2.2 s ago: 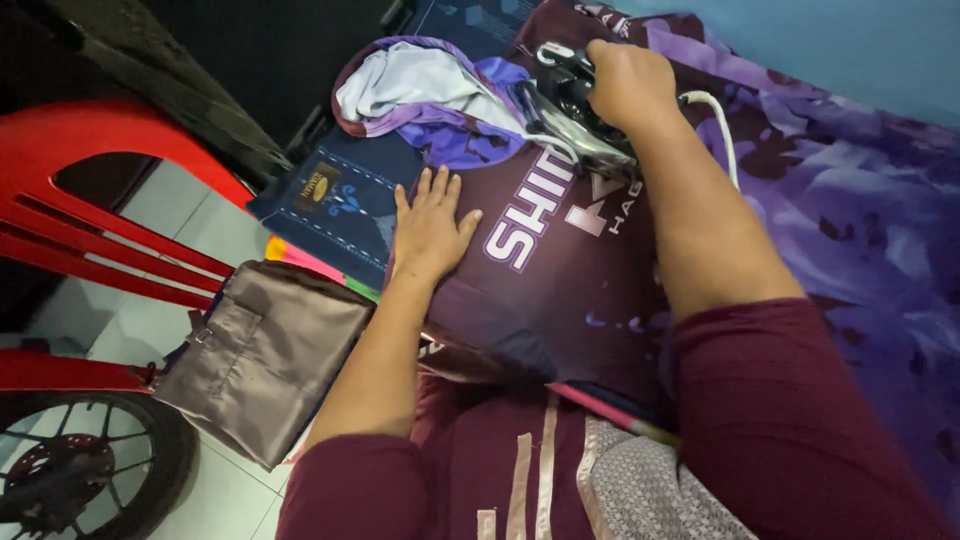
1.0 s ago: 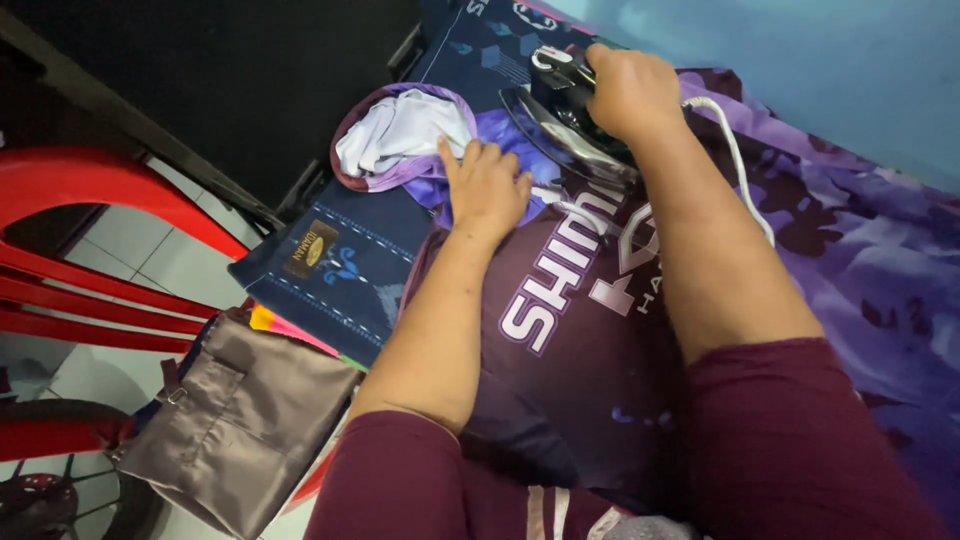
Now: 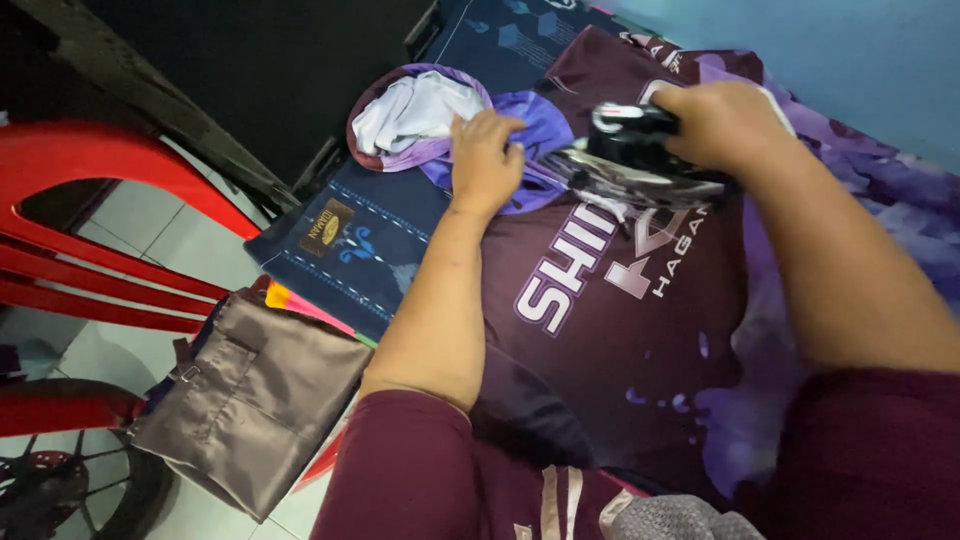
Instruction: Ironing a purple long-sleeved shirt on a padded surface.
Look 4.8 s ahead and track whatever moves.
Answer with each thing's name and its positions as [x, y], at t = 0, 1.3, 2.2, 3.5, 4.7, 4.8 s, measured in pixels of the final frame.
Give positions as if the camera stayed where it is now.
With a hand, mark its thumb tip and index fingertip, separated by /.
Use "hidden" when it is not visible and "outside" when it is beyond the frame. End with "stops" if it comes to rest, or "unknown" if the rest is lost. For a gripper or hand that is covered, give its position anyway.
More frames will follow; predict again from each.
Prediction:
black and chrome clothes iron: [638, 158] [678, 152] [640, 157] [635, 112] [747, 181] [734, 152]
left hand: [515, 150]/[522, 130] [504, 142]/[495, 134] [482, 150]/[486, 133] [573, 170]/[558, 132] stops
right hand: [673, 138]/[661, 115] [696, 135]/[715, 118] [671, 141]/[669, 117] [683, 92]/[685, 73] [791, 168]/[803, 153] [787, 142]/[800, 124]

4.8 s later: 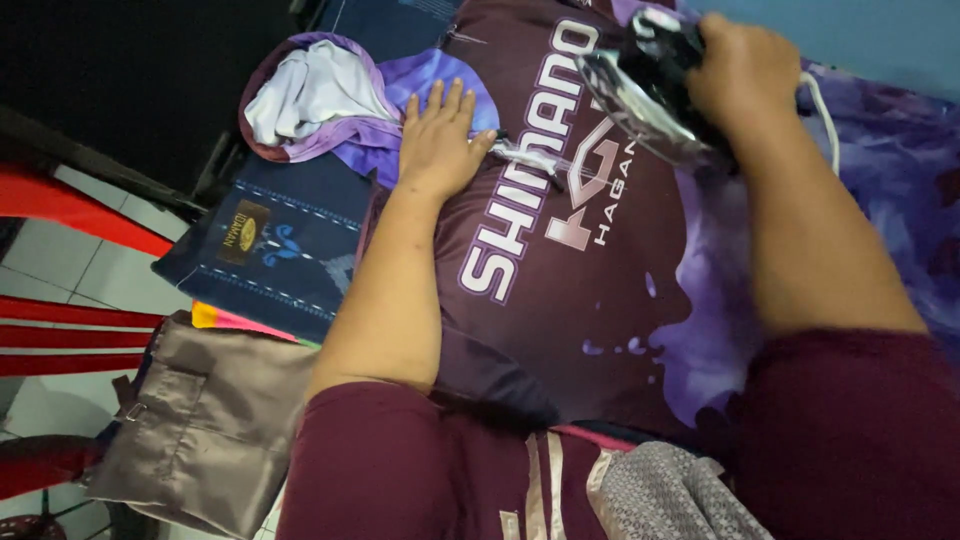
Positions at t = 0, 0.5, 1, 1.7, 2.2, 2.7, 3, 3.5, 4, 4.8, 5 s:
black and chrome clothes iron: [654, 87] [732, 146] outside [693, 283] [715, 464] outside outside outside outside outside outside
purple hooded long-sleeved shirt: [660, 228] [660, 228] [660, 228] [675, 299] [671, 253] [710, 259] stops
left hand: [491, 129]/[471, 90] [490, 132]/[473, 92] [367, 94]/[352, 61] [386, 285]/[358, 262] [435, 270]/[401, 238] [706, 404]/[696, 334] [706, 408]/[697, 336] [702, 409]/[694, 337] [710, 424]/[703, 350] [702, 423]/[700, 345] [702, 423]/[699, 346]
right hand: [701, 69]/[711, 48] [760, 112]/[772, 89] outside [701, 242]/[688, 216] [718, 408]/[693, 362] outside outside outside [917, 434]/[922, 413] outside outside

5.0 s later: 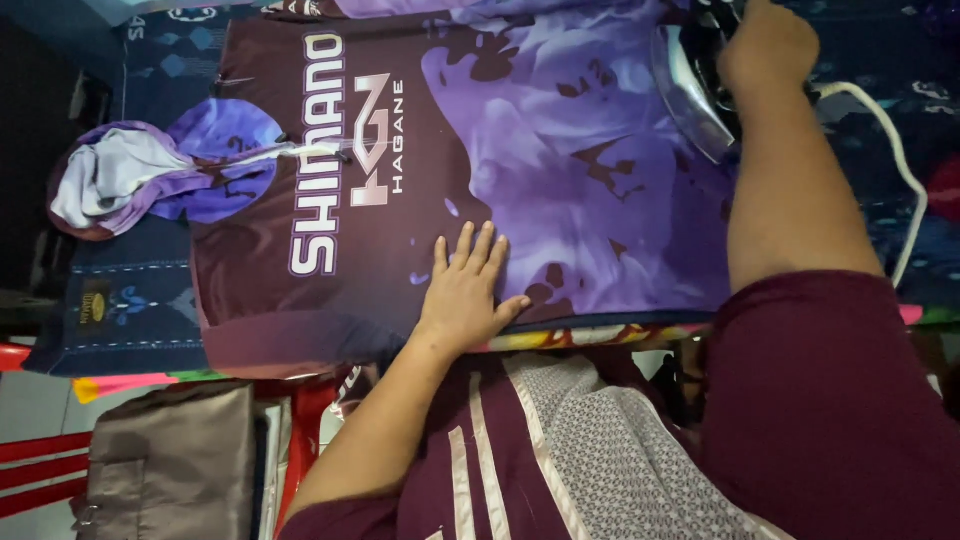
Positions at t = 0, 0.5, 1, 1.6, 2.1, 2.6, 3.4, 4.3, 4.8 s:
black and chrome clothes iron: [701, 83] [720, 130] [848, 55] [906, 114] [821, 121] stops
purple hooded long-sleeved shirt: [450, 158] [450, 158] [450, 158] [450, 158] [450, 158] [466, 156] [442, 198] [442, 204] [445, 189]
left hand: [529, 298]/[505, 237] [528, 298]/[505, 237] [526, 300]/[504, 241] [526, 295]/[505, 241] [465, 291]/[445, 248] [240, 276]/[187, 273] [103, 330]/[96, 334] [400, 354]/[404, 329] [369, 273]/[371, 243]
right hand: [731, 51]/[746, 26] [757, 114]/[767, 94] [904, 37]/[950, 15] [930, 124]/outside unknown

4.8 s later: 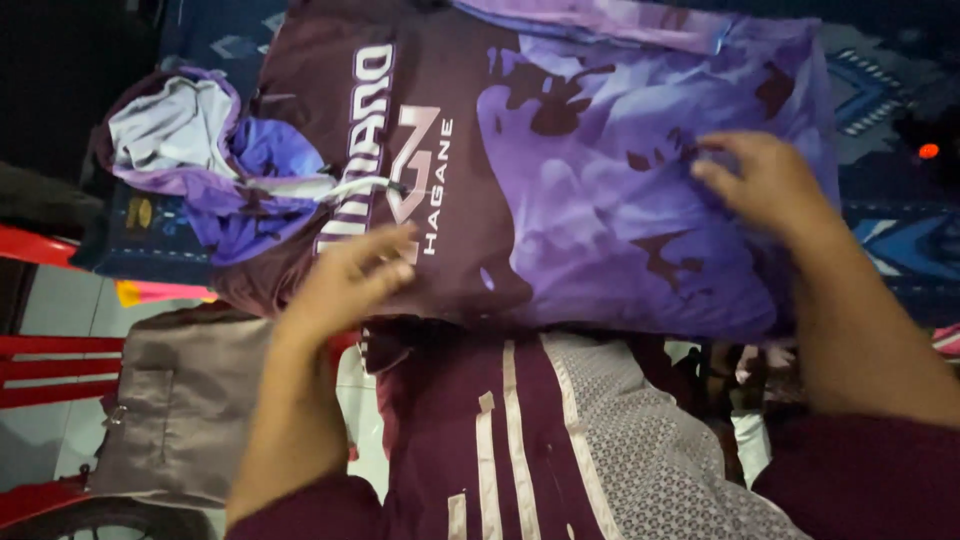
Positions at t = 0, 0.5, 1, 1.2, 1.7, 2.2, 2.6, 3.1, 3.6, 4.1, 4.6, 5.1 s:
black and chrome clothes iron: [930, 145] [930, 145] [930, 145] [930, 145] [930, 145] [930, 145] [930, 145] [930, 145] [930, 145] [930, 145] [930, 145] [845, 47]
purple hooded long-sleeved shirt: [502, 187] [502, 191] [497, 183] [494, 185] [488, 176] [489, 167] [493, 174] [497, 175] [516, 180] [495, 174] stops
left hand: [406, 269]/[412, 233] [355, 63]/[342, 54] [418, 9]/outside outside outside [491, 6]/outside [475, 6]/outside [524, 18]/outside [612, 111]/[602, 68] [576, 248]/[575, 192] [456, 225]/[430, 178] [435, 228]/[405, 184]
right hand: [700, 169]/[702, 138] [695, 35]/[701, 29] outside outside outside/[825, 2] [788, 30]/[803, 22] [788, 30]/[803, 20] [790, 16]/outside [744, 59]/[782, 21] [829, 165]/[868, 136] unknown

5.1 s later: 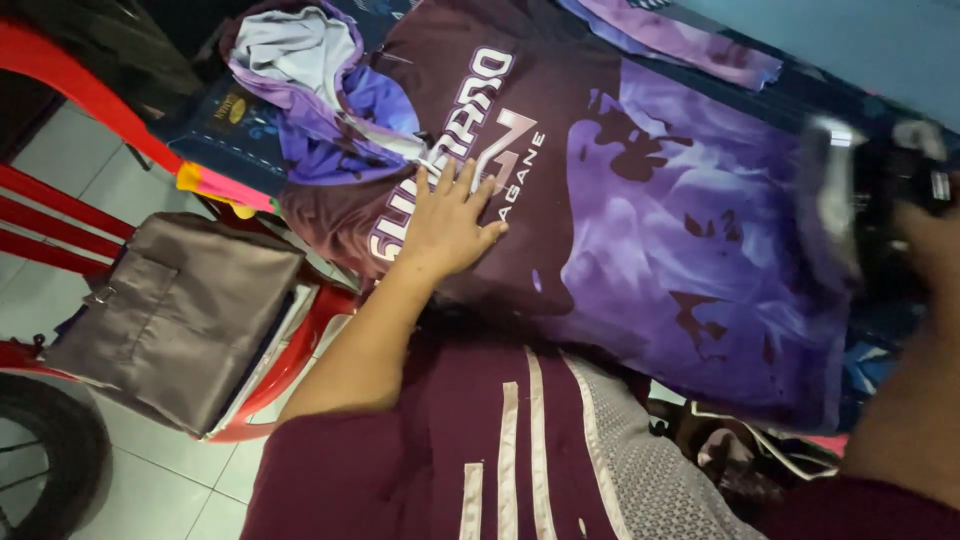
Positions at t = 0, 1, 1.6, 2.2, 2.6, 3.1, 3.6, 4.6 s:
black and chrome clothes iron: [870, 202] [619, 90] [633, 158] [587, 103] [650, 220] [649, 97] [679, 193] [750, 165]
left hand: [507, 225]/[491, 178] [492, 222]/[479, 190] [492, 217]/[481, 187] [488, 218]/[476, 188] stops
right hand: [871, 193]/[909, 175] [663, 68]/[662, 50] [682, 140]/[688, 131] [628, 79]/[630, 64] [701, 204]/[708, 184] [706, 75]/[708, 60] [736, 188]/[738, 170] [812, 156]/[823, 143]

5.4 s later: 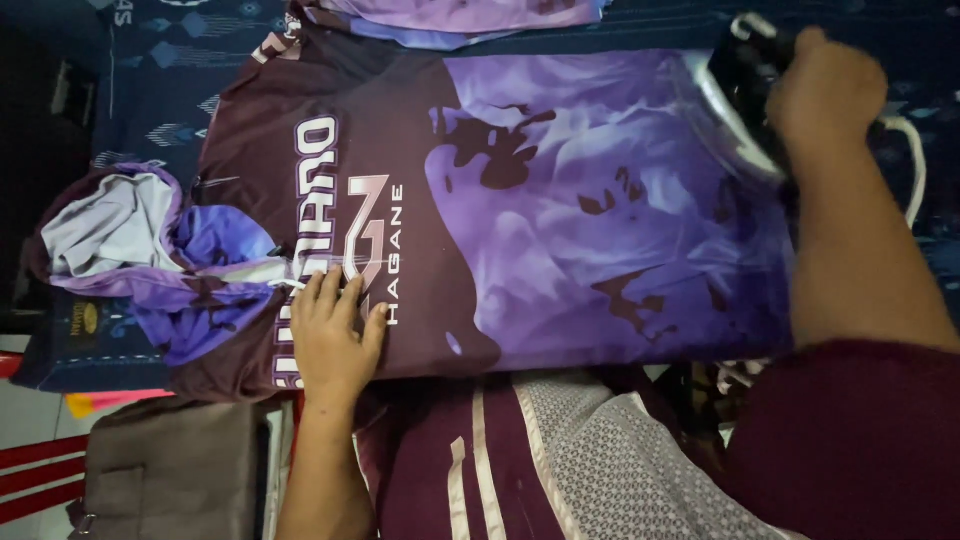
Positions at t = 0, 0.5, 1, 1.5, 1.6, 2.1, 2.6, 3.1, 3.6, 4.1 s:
black and chrome clothes iron: [742, 102] [728, 105] [600, 101] [463, 93] [466, 115] [505, 182] [416, 121] [546, 213] [511, 102] [530, 103]
right hand: [790, 92]/[809, 68] [767, 90]/[789, 76] [627, 80]/[636, 53] [485, 64]/[484, 46] [492, 88]/[495, 70] [538, 161]/[548, 140] [446, 81]/[438, 66] [587, 188]/[578, 164] [543, 70]/[546, 57] [567, 67]/[564, 56]

